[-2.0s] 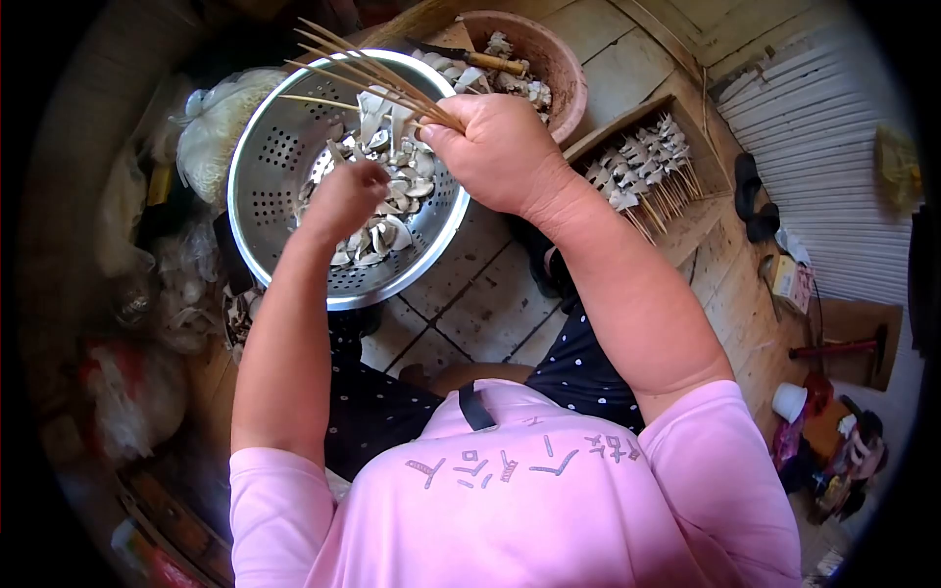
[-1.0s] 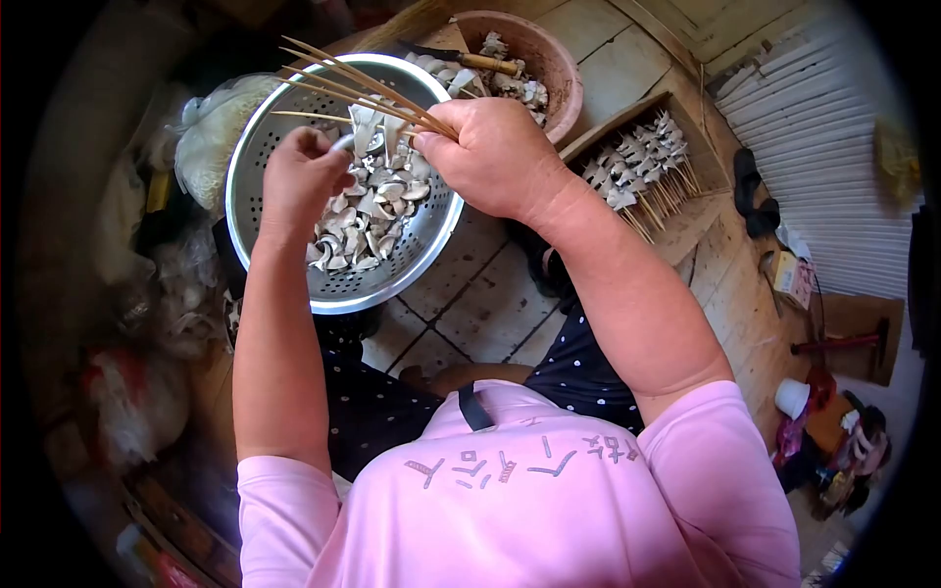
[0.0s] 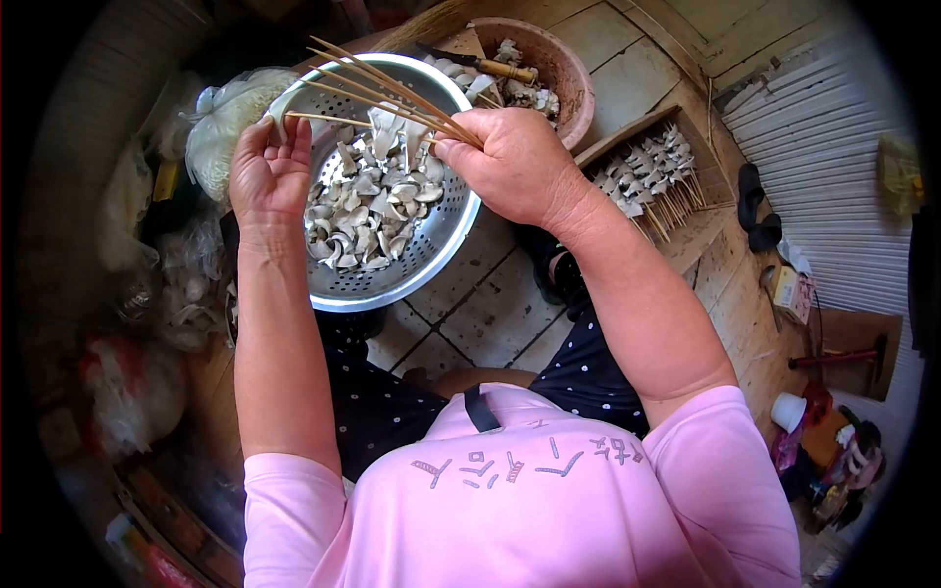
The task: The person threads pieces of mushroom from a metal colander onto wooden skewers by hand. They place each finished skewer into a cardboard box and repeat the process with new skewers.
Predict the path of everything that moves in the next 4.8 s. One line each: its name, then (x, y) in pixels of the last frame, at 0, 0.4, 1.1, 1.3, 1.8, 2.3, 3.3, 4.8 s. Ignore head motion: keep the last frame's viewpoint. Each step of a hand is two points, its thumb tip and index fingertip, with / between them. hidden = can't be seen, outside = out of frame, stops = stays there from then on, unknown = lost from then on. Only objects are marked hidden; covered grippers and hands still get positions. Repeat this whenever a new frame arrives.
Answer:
bundle of bare wooden skewers: (400, 96) (402, 93) (397, 90) (406, 77) (405, 76) (407, 77) (399, 84) (399, 97)
single wooden skewer with mushrooms: (376, 126) (381, 125) (378, 123) (384, 113) (386, 110) (389, 109) (379, 114) (383, 128)
pale mushroom piece: (281, 112) (292, 104) (355, 114) (354, 105) (353, 105) (356, 104) (348, 112) (350, 126)
pale mushroom piece: hidden hidden hidden hidden hidden (374, 176) (311, 110) (300, 116)
left hand: (263, 120)/(269, 116) (275, 114)/(278, 105) (341, 118)/(341, 112) (331, 114)/(337, 110) (386, 217)/(392, 210) (384, 187)/(380, 182) (292, 116)/(302, 111) (287, 117)/(293, 116)

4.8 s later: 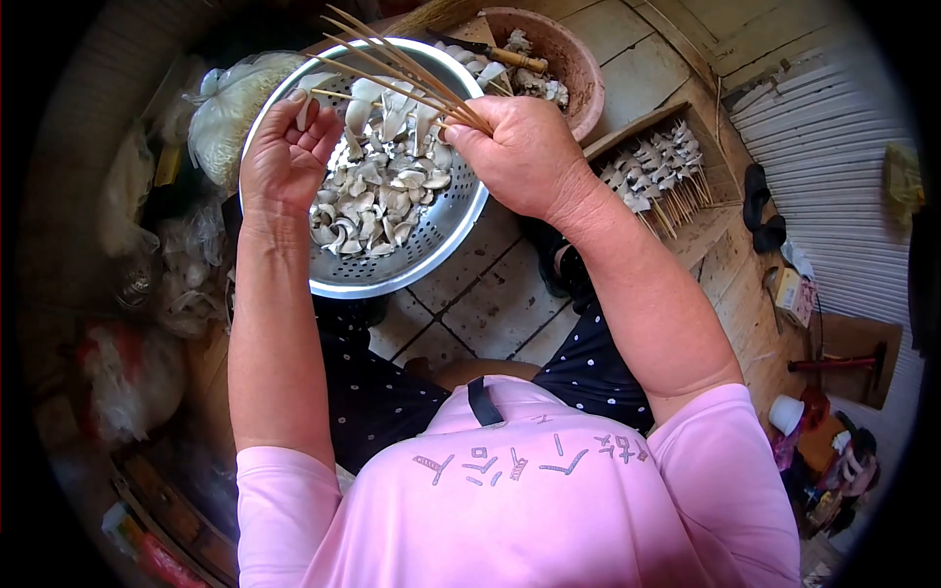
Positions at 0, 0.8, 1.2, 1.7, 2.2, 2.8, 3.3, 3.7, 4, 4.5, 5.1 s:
bundle of bare wooden skewers: (412, 78) (434, 51) (424, 60) (420, 62) (416, 61) (414, 65) (413, 69) (411, 67) (414, 65) (417, 74) (410, 78)
single wooden skewer with mushrooms: (394, 109) (405, 80) (400, 90) (401, 90) (398, 91) (397, 97) (395, 99) (395, 98) (400, 95) (392, 105) (386, 112)
pale mushroom piece: (360, 106) (373, 77) (370, 84) (371, 87) (368, 89) (368, 94) (365, 98) (365, 97) (369, 93) (362, 108) (354, 115)
pale mushroom piece: (307, 97) (346, 68) (344, 77) (345, 81) (343, 80) (343, 87) (339, 90) (340, 89) (344, 84) (337, 102) (327, 110)
pale mushroom piece: hidden hidden hidden hidden hidden hidden hidden hidden hidden (312, 110) (287, 103)
left hand: (294, 97)/(300, 96) (340, 118)/(345, 120) (379, 214)/(374, 216) (380, 206)/(370, 201) (394, 195)/(407, 178) (378, 162)/(393, 154) (350, 143)/(363, 134) (394, 174)/(397, 158) (387, 160)/(389, 156) (299, 98)/(300, 82) (271, 97)/(273, 92)
right hand: (454, 129)/(457, 128) (462, 109)/(462, 111) (464, 113)/(463, 115) (468, 113)/(464, 115) (466, 114)/(460, 117) (465, 119)/(461, 122) (462, 121)/(459, 123) (459, 120)/(460, 122) (465, 117)/(463, 120) (460, 128)/(462, 130) (453, 133)/(456, 131)

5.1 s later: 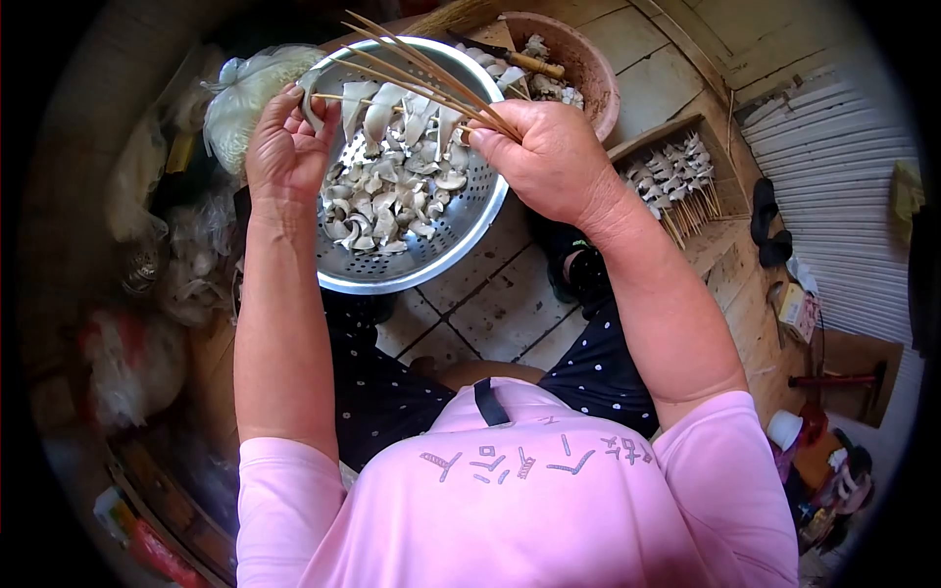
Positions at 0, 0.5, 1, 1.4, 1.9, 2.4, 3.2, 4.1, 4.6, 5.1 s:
bundle of bare wooden skewers: (437, 78) (448, 74) (450, 81) (484, 45) (541, 21) (505, 44) (510, 51) (406, 112) (386, 109) (382, 110)
single wooden skewer with mushrooms: (412, 110) (424, 110) (428, 114) (446, 75) (509, 37) (488, 57) (490, 65) stops
pale mushroom piece: (379, 112) (393, 107) (398, 111) (413, 72) (487, 26) hidden hidden hidden hidden hidden
pale mushroom piece: (353, 104) (366, 103) (370, 107) (387, 66) (472, 20) hidden hidden hidden hidden hidden
pale mushroom piece: (309, 96) (328, 92) (349, 107) (363, 68) hidden hidden hidden hidden hidden hidden
left hand: (294, 89)/(295, 84) (313, 86)/(311, 82) (339, 95)/(334, 91) (321, 84)/(330, 86) (368, 79)/(372, 72) (370, 79)/(376, 71) (379, 82)/(390, 74) (410, 76)/(438, 90) (329, 72)/(359, 75) (321, 73)/(352, 75)
right hand: (478, 135)/(479, 133) (492, 129)/(492, 132) (491, 132)/(489, 132) (505, 104)/(500, 105) (549, 68)/(547, 71) (519, 83)/(520, 85) (521, 93)/(524, 97) (455, 159)/(448, 160) (520, 79)/(536, 75) (525, 114)/(531, 112)

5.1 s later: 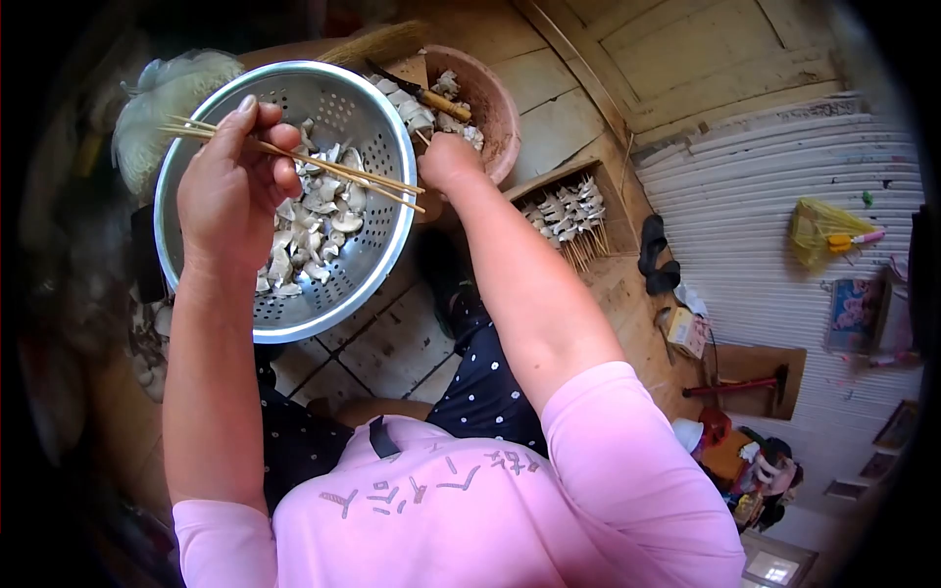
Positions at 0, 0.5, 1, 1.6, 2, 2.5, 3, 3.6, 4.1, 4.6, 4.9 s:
bundle of bare wooden skewers: (297, 157) (293, 160) (295, 168) (312, 183) (356, 185) (363, 187) (359, 190) (356, 193) (349, 177) (330, 119) (389, 58)
bunch of mushroom skewers: (409, 112) (410, 94) (459, 95) (562, 233) (540, 251) (528, 259) stops
left hand: (242, 107)/(273, 113) (240, 105)/(273, 114) (241, 113)/(272, 123) (272, 124)/(295, 136) (323, 124)/(344, 138) (330, 127)/(350, 140) (330, 130)/(348, 144) (326, 131)/(347, 146) (321, 118)/(342, 133) (295, 100)/(320, 103) (356, 146)/(351, 143)
right hand: (429, 158)/(435, 155) (436, 150)/(436, 146) (480, 160)/(471, 152) (561, 279)/(557, 281) (543, 290)/(544, 293) (529, 299)/(527, 300) (527, 291)/(524, 295) (532, 302)/(535, 294) (521, 228)/(522, 201) (376, 181)/(365, 172) (423, 139)/(408, 130)

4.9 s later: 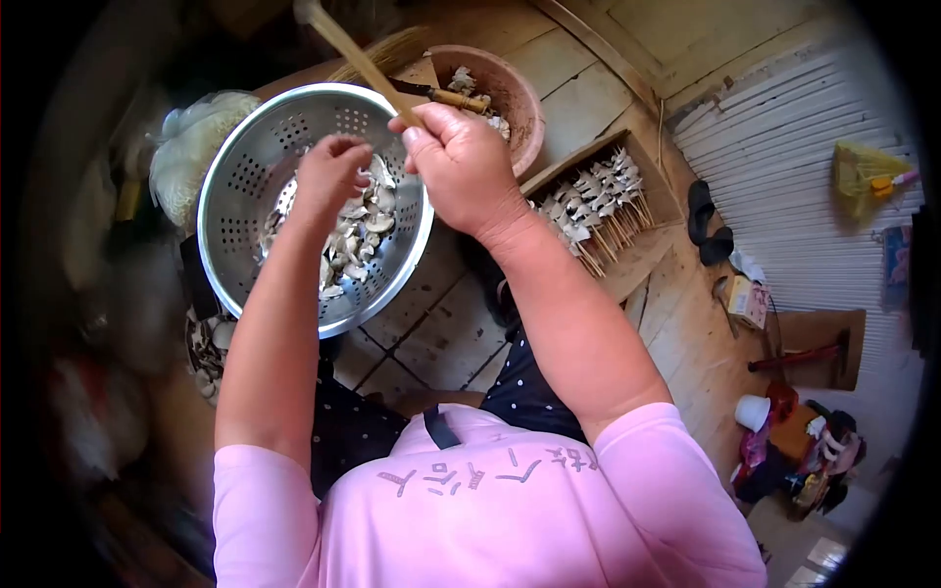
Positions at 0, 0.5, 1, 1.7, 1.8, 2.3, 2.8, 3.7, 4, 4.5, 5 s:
bundle of bare wooden skewers: (365, 69) (367, 69) (348, 135) (311, 161) (312, 163) (327, 151) (334, 126) (354, 114) (356, 122) (324, 159) (319, 161)
single wooden skewer with mushrooms: hidden hidden hidden (307, 166) (307, 168) (323, 164) (335, 138) (354, 125) (355, 134) (323, 170) (319, 172)
pale mushroom piece: hidden hidden (303, 127) (238, 159) (235, 160) (258, 154) (358, 161) (372, 146) (373, 156) (354, 191) (353, 195)
left hand: (368, 151)/(366, 150) (381, 164)/(373, 164) (290, 147)/(312, 134) (223, 159)/(242, 150) (222, 158)/(241, 150) (248, 147)/(258, 145) (333, 153)/(340, 151) (395, 188)/(395, 178) (357, 183)/(359, 169) (246, 150)/(255, 142) (215, 146)/(230, 143)
right hand: (411, 132)/(399, 128) (421, 129)/(408, 122) (403, 172)/(397, 166) (380, 208)/(361, 195) (380, 209)/(361, 195) (396, 197)/(381, 186) (393, 178)/(385, 168) (409, 165)/(402, 156) (409, 172)/(403, 163) (393, 199)/(382, 192) (387, 198)/(384, 191)

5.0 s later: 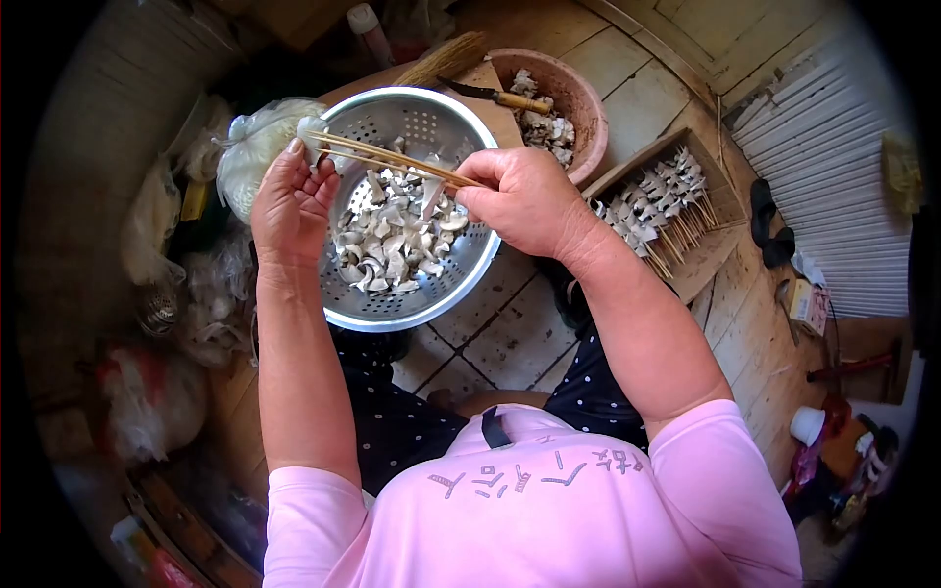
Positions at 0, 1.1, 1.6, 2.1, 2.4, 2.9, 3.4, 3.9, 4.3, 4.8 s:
bundle of bare wooden skewers: (397, 159) (407, 161) (428, 120) (422, 129) (420, 135) (418, 146) (406, 158) (419, 156) (419, 158) (411, 162)
single wooden skewer with mushrooms: (397, 169) (404, 170) (428, 130) (418, 137) (420, 143) (414, 155) (404, 165) stops
pale mushroom piece: (431, 191) (439, 190) (453, 157) (445, 163) (444, 165) (445, 178) (437, 189) (448, 187) (449, 188) (438, 191)
pale mushroom piece: (310, 137) (415, 159) (435, 129) (427, 133) (425, 136) (425, 149) (416, 162) (428, 159) (430, 157) (423, 164)
pale mushroom piece: hidden hidden hidden hidden hidden (332, 138) (312, 145) (322, 142) (343, 142) (394, 159)
left hand: (290, 146)/(304, 144) (395, 158)/(402, 160) (365, 145)/(377, 149) (443, 218)/(449, 201) (436, 230)/(437, 218) (318, 148)/(329, 132) (290, 146)/(303, 136) (299, 142)/(305, 130) (324, 142)/(333, 133) (374, 154)/(386, 153)
right hand: (465, 194)/(460, 188) (473, 193)/(464, 185) (482, 168)/(477, 162) (480, 169)/(475, 164) (478, 174)/(473, 166) (481, 181)/(471, 177) (476, 192)/(462, 183) (485, 192)/(474, 184) (482, 190)/(472, 185) (472, 194)/(465, 185)

